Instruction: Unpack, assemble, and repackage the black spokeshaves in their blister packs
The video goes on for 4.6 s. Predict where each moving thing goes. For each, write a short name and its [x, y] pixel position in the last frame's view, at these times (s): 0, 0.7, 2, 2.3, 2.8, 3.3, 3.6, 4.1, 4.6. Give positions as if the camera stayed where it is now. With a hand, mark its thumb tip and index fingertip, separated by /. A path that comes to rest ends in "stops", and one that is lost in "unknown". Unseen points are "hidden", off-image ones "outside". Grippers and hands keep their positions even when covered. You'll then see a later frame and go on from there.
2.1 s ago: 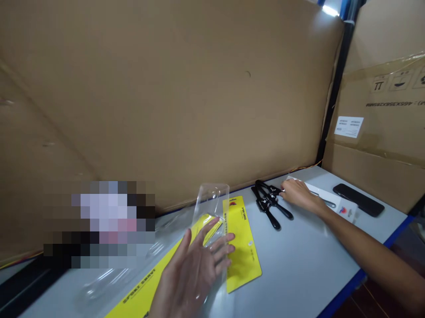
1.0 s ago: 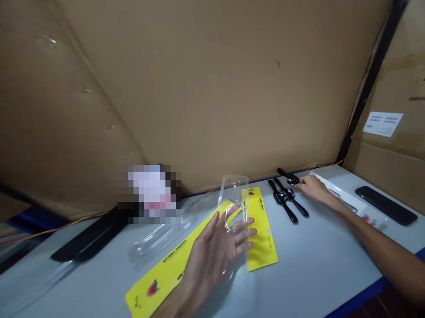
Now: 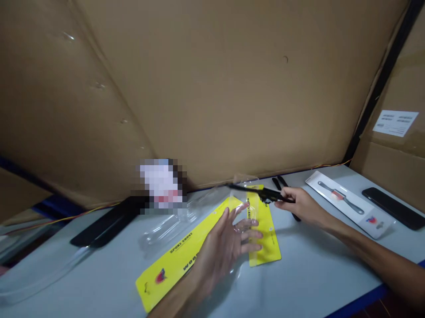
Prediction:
black spokeshave: [268, 194] [271, 239] [243, 219] [247, 223] [265, 241] [287, 190] [255, 232] [252, 234] [236, 226]
clear plastic blister shell: [238, 234] [243, 260] [244, 243] [248, 238] [265, 257] [255, 259] [249, 256] [251, 247] [235, 233]
left hand: [236, 208]/[250, 205] [250, 217]/[269, 223] [256, 227]/[252, 217] [262, 231]/[255, 219] [278, 256]/[271, 237] [261, 226]/[270, 235] [249, 217]/[263, 224] [246, 217]/[263, 224] [247, 226]/[248, 212]
right hand: [273, 203]/[286, 207] [281, 226]/[289, 225] [275, 203]/[272, 188] [270, 212]/[270, 219] [270, 202]/[278, 213] [305, 167]/[306, 174] [271, 269]/[265, 269] [254, 290]/[251, 287] [248, 295]/[239, 270]

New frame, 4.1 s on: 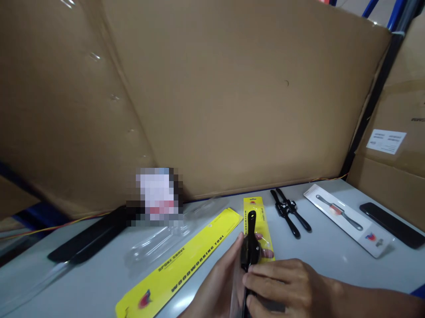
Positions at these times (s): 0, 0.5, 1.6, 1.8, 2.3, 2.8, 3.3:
black spokeshave: [250, 250] [234, 241] [213, 229] [214, 231] [218, 234] [221, 238] [223, 241]
clear plastic blister shell: [248, 265] [232, 248] [208, 252] [210, 252] [217, 256] [223, 256] [229, 258]
yellow and white backing card: [260, 231] [260, 231] [260, 231] [260, 231] [260, 231] [260, 231] [264, 259]
left hand: [245, 231]/[261, 239] [244, 241]/[246, 226] [217, 226]/[226, 214] [218, 228]/[226, 216] [224, 229]/[230, 218] [227, 231]/[229, 220] [231, 232]/[231, 223]
right hand: [251, 315]/[248, 312] outside/[236, 291] [251, 300]/[265, 286] [253, 290]/[270, 287] [269, 238]/[273, 247] [270, 241]/[267, 235] [262, 230]/[257, 210]

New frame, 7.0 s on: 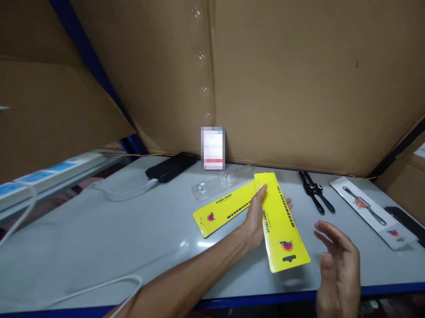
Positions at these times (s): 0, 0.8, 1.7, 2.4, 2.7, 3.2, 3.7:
yellow and white backing card: [280, 221] [275, 209] [365, 226] [354, 222] [349, 215] [359, 202] [268, 201]
left hand: [268, 186]/[284, 195] [271, 189]/[280, 193] [293, 198]/[303, 208] [291, 198]/[299, 206] [292, 199]/[300, 208] [292, 198]/[300, 206] [257, 176]/[280, 186]
right hand: [325, 249]/[328, 227] [288, 211]/[287, 205] [370, 234]/[365, 242] [366, 228]/[373, 240] [362, 221]/[368, 231] [370, 204]/[370, 219] [281, 213]/[277, 215]

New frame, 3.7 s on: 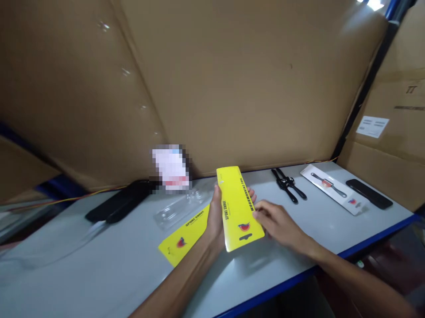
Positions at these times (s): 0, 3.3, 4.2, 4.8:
yellow and white backing card: [238, 207] [256, 253] [244, 213] [328, 196]
left hand: [222, 185]/[250, 188] [214, 182]/[231, 184] [236, 189]/[255, 193] [263, 196]/[271, 203]
right hand: [250, 215]/[249, 218] [273, 277]/[266, 288] [250, 224]/[249, 241] [330, 202]/[343, 217]

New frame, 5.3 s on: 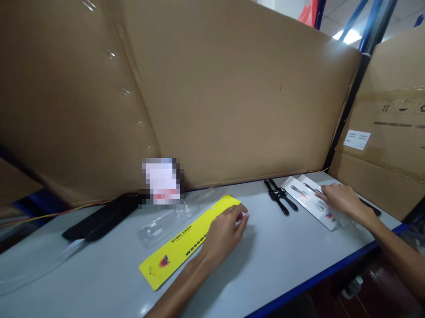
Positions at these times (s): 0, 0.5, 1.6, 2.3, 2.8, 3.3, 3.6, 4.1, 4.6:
black spokeshave: [275, 195] [275, 195] [277, 191] [267, 175] [267, 209] [262, 195] [259, 190] [255, 200] [253, 209]
clear plastic blister shell: [174, 221] [171, 220] [234, 215] [230, 217] [240, 242] [238, 221] [239, 217] [251, 225] [251, 229]
left hand: [252, 216]/[250, 216] [198, 211]/[190, 202] [230, 194]/[238, 193] [227, 199]/[240, 198] [246, 207]/[258, 212] [236, 201]/[244, 200] [230, 197]/[228, 192] [240, 204]/[229, 199] [246, 208]/[250, 203]
right hand: [316, 195]/[324, 200] [266, 189]/[269, 196] [276, 209]/[283, 214] [270, 186]/[276, 193] [269, 194]/[274, 201] [268, 197]/[273, 205] [266, 198]/[270, 207] [262, 209]/[261, 210] [250, 235]/[251, 228]

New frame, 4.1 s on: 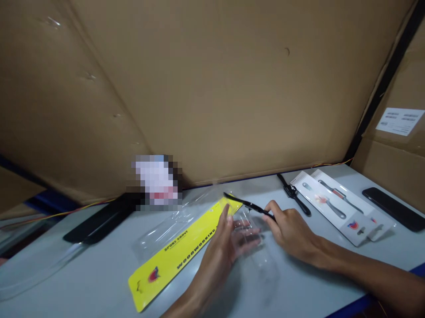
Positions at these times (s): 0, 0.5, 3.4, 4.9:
black spokeshave: [256, 208] [251, 226] [250, 229] hidden
clear plastic blister shell: [249, 243] [249, 252] [245, 248] hidden
left hand: [237, 214]/[229, 202] [245, 217]/[252, 208] [246, 215]/[256, 214] unknown
right hand: [266, 217]/[266, 216] [247, 259]/[250, 244] unknown

